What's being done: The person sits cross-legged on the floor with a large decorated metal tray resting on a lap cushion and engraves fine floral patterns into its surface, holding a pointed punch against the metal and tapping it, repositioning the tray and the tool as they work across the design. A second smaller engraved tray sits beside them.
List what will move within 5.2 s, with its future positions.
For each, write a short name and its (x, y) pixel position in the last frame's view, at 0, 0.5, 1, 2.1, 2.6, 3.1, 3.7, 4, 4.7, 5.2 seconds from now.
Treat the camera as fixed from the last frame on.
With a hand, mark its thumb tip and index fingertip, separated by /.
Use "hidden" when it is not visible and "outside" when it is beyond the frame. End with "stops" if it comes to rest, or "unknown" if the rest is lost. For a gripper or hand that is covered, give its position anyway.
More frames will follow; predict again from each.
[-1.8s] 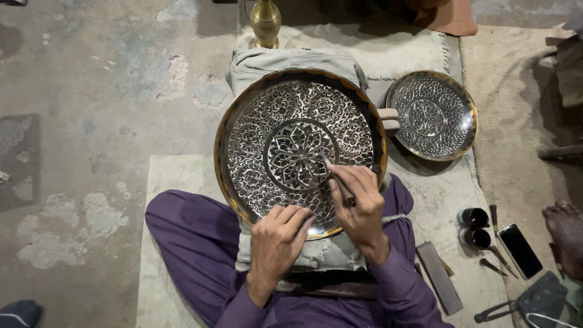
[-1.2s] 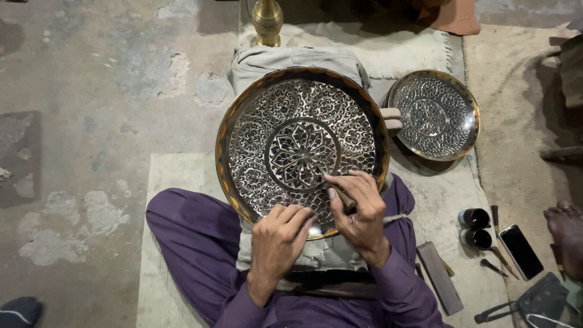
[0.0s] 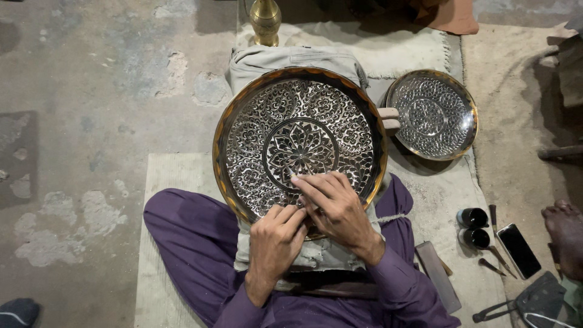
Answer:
wooden-handled engraving tool: (302, 188) (306, 171) (309, 162) (291, 220) (291, 218) (292, 218) (294, 215) (313, 235) (318, 247) (304, 230)
right hand: (303, 198)/(297, 177) (308, 187)/(302, 164) (313, 183)/(310, 160) (300, 235)/(281, 222) (302, 235)/(284, 221) (302, 234)/(285, 220) (305, 233)/(290, 216) (307, 236)/(302, 221) (309, 241)/(303, 227) (306, 233)/(305, 215)

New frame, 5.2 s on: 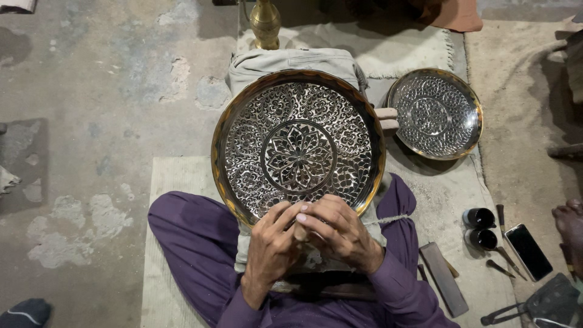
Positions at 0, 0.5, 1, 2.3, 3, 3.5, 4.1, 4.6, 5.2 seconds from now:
wooden-handled engraving tool: (302, 231) (312, 226) (314, 228) (272, 221) (276, 215) (278, 216) (236, 220) (221, 228) (223, 227)
left hand: (302, 239)/(302, 219) (304, 235)/(303, 218) (303, 235)/(302, 219) (288, 222)/(260, 203) (292, 216)/(282, 198) (292, 216)/(282, 199) (250, 218)/(233, 206) (234, 224)/(214, 213) (236, 223)/(217, 213)
right hand: (303, 234)/(300, 216) (306, 234)/(301, 229) (306, 243)/(294, 231) (319, 211)/(324, 192) (358, 202)/(365, 188) (314, 223)/(307, 214) (345, 199)/(335, 198) (370, 198)/(375, 166) (377, 184)/(387, 166)

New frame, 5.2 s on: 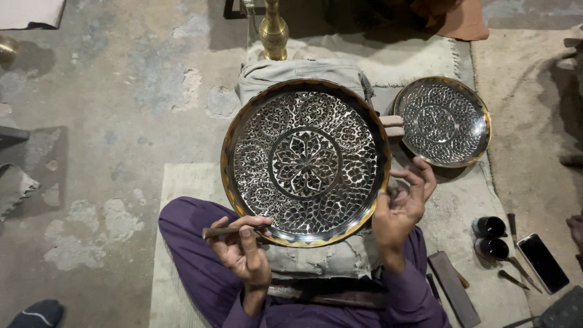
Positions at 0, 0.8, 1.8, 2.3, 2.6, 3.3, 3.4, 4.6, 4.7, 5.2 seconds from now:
wooden-handled engraving tool: (231, 231) (240, 226) (244, 225) (247, 222) (248, 222) (256, 222) stops
left hand: (244, 227)/(226, 218) (253, 225)/(238, 215) (258, 225)/(242, 214) (261, 224)/(245, 209) (262, 224)/(248, 209) (268, 224)/(257, 210) stops
right hand: (383, 190)/(392, 172) (375, 201)/(381, 173) (369, 190)/(392, 168) (357, 201)/(355, 199) (344, 210)/(334, 213) (324, 238)/(311, 226) (322, 238)/(309, 225) (316, 232)/(298, 223) (317, 233)/(301, 229) (320, 230)/(309, 232)

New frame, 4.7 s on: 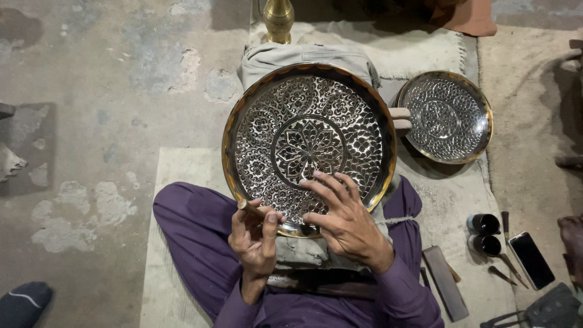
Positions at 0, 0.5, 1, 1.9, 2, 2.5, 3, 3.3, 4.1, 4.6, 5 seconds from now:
wooden-handled engraving tool: (257, 212) (256, 211) (256, 212) (262, 215) (277, 219) (311, 208) (285, 177) (290, 148) (312, 188) (320, 196) (304, 180)
left hand: (271, 214)/(259, 199) (271, 214)/(260, 199) (271, 214)/(259, 200) (281, 212)/(270, 200) (291, 211)/(282, 198) (303, 213)/(305, 195) (296, 186)/(288, 161) (298, 165)/(294, 138) (311, 205)/(311, 178) (313, 213)/(316, 192) (306, 199)/(303, 177)
right hand: (319, 224)/(303, 220) (322, 221)/(311, 222) (326, 218)/(306, 217) (323, 203)/(313, 199) (327, 199)/(314, 191) (316, 215)/(315, 187) (310, 219)/(318, 213) (309, 231)/(307, 219) (318, 229)/(313, 223) stops

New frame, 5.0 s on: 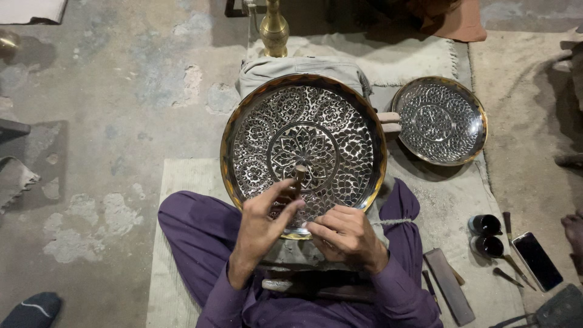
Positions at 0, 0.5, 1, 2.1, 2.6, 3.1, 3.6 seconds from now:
wooden-handled engraving tool: (298, 184) (300, 193) (307, 201) (310, 202) (316, 212) (316, 214) (311, 222)
left hand: (300, 202)/(296, 181) (299, 212)/(295, 188) (300, 215)/(302, 193) (302, 217)/(305, 197) (301, 222)/(308, 207) stops
right hand: (311, 233)/(309, 226) (314, 233)/(309, 227) (314, 233)/(309, 227) (314, 235)/(308, 227) (314, 235)/(308, 228) (363, 203)/(379, 192) (337, 201)/(336, 192)

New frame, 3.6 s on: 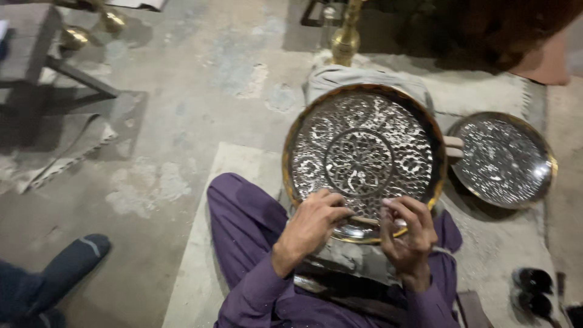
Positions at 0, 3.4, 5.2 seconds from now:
wooden-handled engraving tool: (363, 220) (350, 208) (360, 189)
left hand: (343, 223)/(353, 212) outside (356, 210)/(358, 177)

